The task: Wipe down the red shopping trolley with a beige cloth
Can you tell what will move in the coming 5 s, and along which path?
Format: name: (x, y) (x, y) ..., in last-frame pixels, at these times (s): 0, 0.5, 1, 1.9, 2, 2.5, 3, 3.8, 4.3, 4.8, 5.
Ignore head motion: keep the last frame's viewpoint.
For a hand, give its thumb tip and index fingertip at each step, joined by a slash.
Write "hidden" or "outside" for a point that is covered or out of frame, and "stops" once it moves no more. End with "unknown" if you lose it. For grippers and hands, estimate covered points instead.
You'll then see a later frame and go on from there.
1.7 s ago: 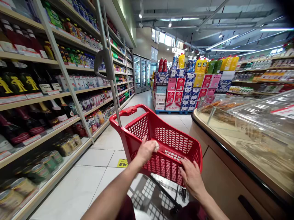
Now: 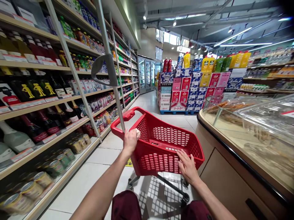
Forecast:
beige cloth: (137, 133) (152, 142) (152, 141) (160, 144) (156, 140) (178, 148) (179, 150) (185, 151) (199, 153) (184, 148) (196, 152)
left hand: (141, 136)/(143, 135) (148, 139)/(150, 139) (149, 139)/(151, 139) (158, 143)/(158, 139) (150, 141)/(151, 139) (146, 140)/(148, 141) (148, 142)/(150, 142) (150, 142)/(151, 142) (149, 142)/(151, 140) (149, 147)/(151, 139) (151, 149)/(152, 139)
right hand: (179, 162)/(175, 152) (180, 160)/(175, 152) (180, 160)/(175, 152) (165, 154)/(163, 144) (153, 150)/(151, 141) (179, 154)/(176, 147) (180, 153)/(180, 152) (192, 157)/(187, 149) (196, 158)/(191, 148) (191, 159)/(185, 148) (194, 159)/(189, 147)

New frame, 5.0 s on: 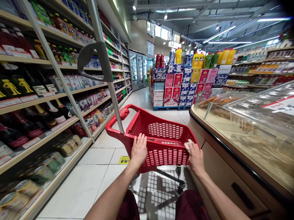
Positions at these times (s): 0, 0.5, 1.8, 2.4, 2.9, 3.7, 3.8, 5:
beige cloth: (188, 146) (175, 142) (171, 142) (168, 139) (178, 140) (188, 141) (183, 140) (142, 137)
left hand: (145, 147)/(146, 137) (148, 148)/(148, 137) (144, 150)/(147, 138) (147, 150)/(148, 138) (147, 151)/(149, 138) (149, 150)/(151, 138) (150, 150)/(151, 138) (119, 142)/(121, 130)
right hand: (187, 153)/(182, 141) (182, 152)/(176, 141) (173, 149)/(168, 139) (175, 149)/(168, 140) (184, 149)/(177, 140) (187, 149)/(183, 140) (185, 149)/(181, 139) (145, 146)/(140, 135)

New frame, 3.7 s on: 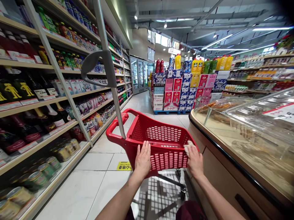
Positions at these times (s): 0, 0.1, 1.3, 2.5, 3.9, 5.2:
red shopping trolley: (154, 145) (153, 145) (153, 148) (152, 152) (152, 147) (154, 143)
beige cloth: (188, 148) (183, 147) (141, 143) (112, 93) (140, 141) (169, 151)
left hand: (149, 157)/(151, 144) (149, 157)/(151, 144) (118, 148)/(120, 135) (116, 151)/(123, 137) (126, 151)/(129, 138) (156, 157)/(157, 146)
right hand: (187, 157)/(183, 146) (186, 156)/(182, 146) (144, 152)/(139, 141) (115, 109)/(107, 103) (144, 155)/(138, 148) (172, 161)/(167, 153)

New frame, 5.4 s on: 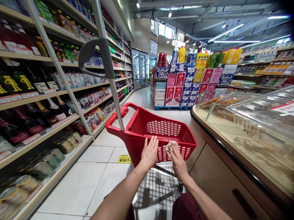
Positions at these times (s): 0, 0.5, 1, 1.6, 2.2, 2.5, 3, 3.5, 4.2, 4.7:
red shopping trolley: (153, 137) (151, 138) (152, 138) (150, 138) (151, 137) (152, 139) (151, 141) (151, 143) (151, 143) (148, 142)
beige cloth: (171, 147) (182, 148) (189, 155) (178, 148) (164, 141) (161, 150) (147, 139) (134, 152) (121, 148) (108, 93)
left hand: (155, 152)/(157, 140) (154, 153)/(157, 140) (155, 154)/(157, 140) (154, 152)/(156, 140) (143, 150)/(147, 138) (139, 151)/(142, 138) (133, 151)/(136, 138) (120, 147)/(124, 135) (109, 143)/(115, 131) (109, 144)/(114, 131)
right hand: (173, 157)/(169, 149) (184, 159)/(178, 150) (192, 163)/(186, 152) (180, 159)/(175, 148) (168, 154)/(164, 145) (163, 158)/(158, 150) (151, 151)/(146, 144) (136, 156)/(129, 150) (123, 153)/(115, 148) (115, 112)/(105, 106)

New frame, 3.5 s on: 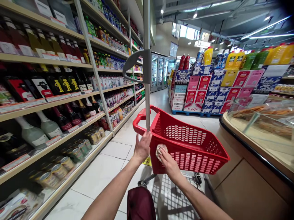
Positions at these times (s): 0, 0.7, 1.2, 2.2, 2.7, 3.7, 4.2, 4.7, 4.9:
red shopping trolley: (179, 145) (178, 146) (175, 144) (177, 143) (176, 142) stops
beige cloth: (161, 151) (150, 145) (144, 94) (156, 130) (177, 138) (207, 150) (216, 150) (192, 145) (211, 148)
left hand: (147, 144)/(151, 133) (138, 139)/(143, 128) (137, 140)/(142, 128) (140, 140)/(143, 128) (158, 143)/(161, 133) (172, 151)/(175, 139) stops
right hand: (162, 155)/(157, 149) (151, 150)/(144, 145) (148, 111)/(141, 105) (158, 137)/(153, 131) (185, 149)/(177, 139) (214, 162)/(207, 149) (211, 159)/(204, 145) (200, 156)/(193, 145) (206, 156)/(200, 142)

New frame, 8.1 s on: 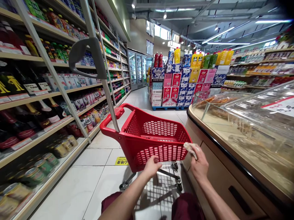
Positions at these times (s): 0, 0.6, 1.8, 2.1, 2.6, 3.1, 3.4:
beige cloth: (190, 149) (169, 153) (139, 162) (127, 155) (129, 135) (168, 141) hidden
left hand: (161, 165)/(160, 160) (141, 160)/(145, 153) (122, 163)/(126, 153) (114, 163)/(117, 152) (119, 151)/(121, 139) (130, 145)/(134, 133) (135, 147)/(138, 134)
right hand: (189, 154)/(188, 146) (171, 160)/(163, 154) (144, 161)/(136, 157) (129, 159)/(122, 157) (135, 144)/(129, 139) (169, 146)/(161, 139) unknown

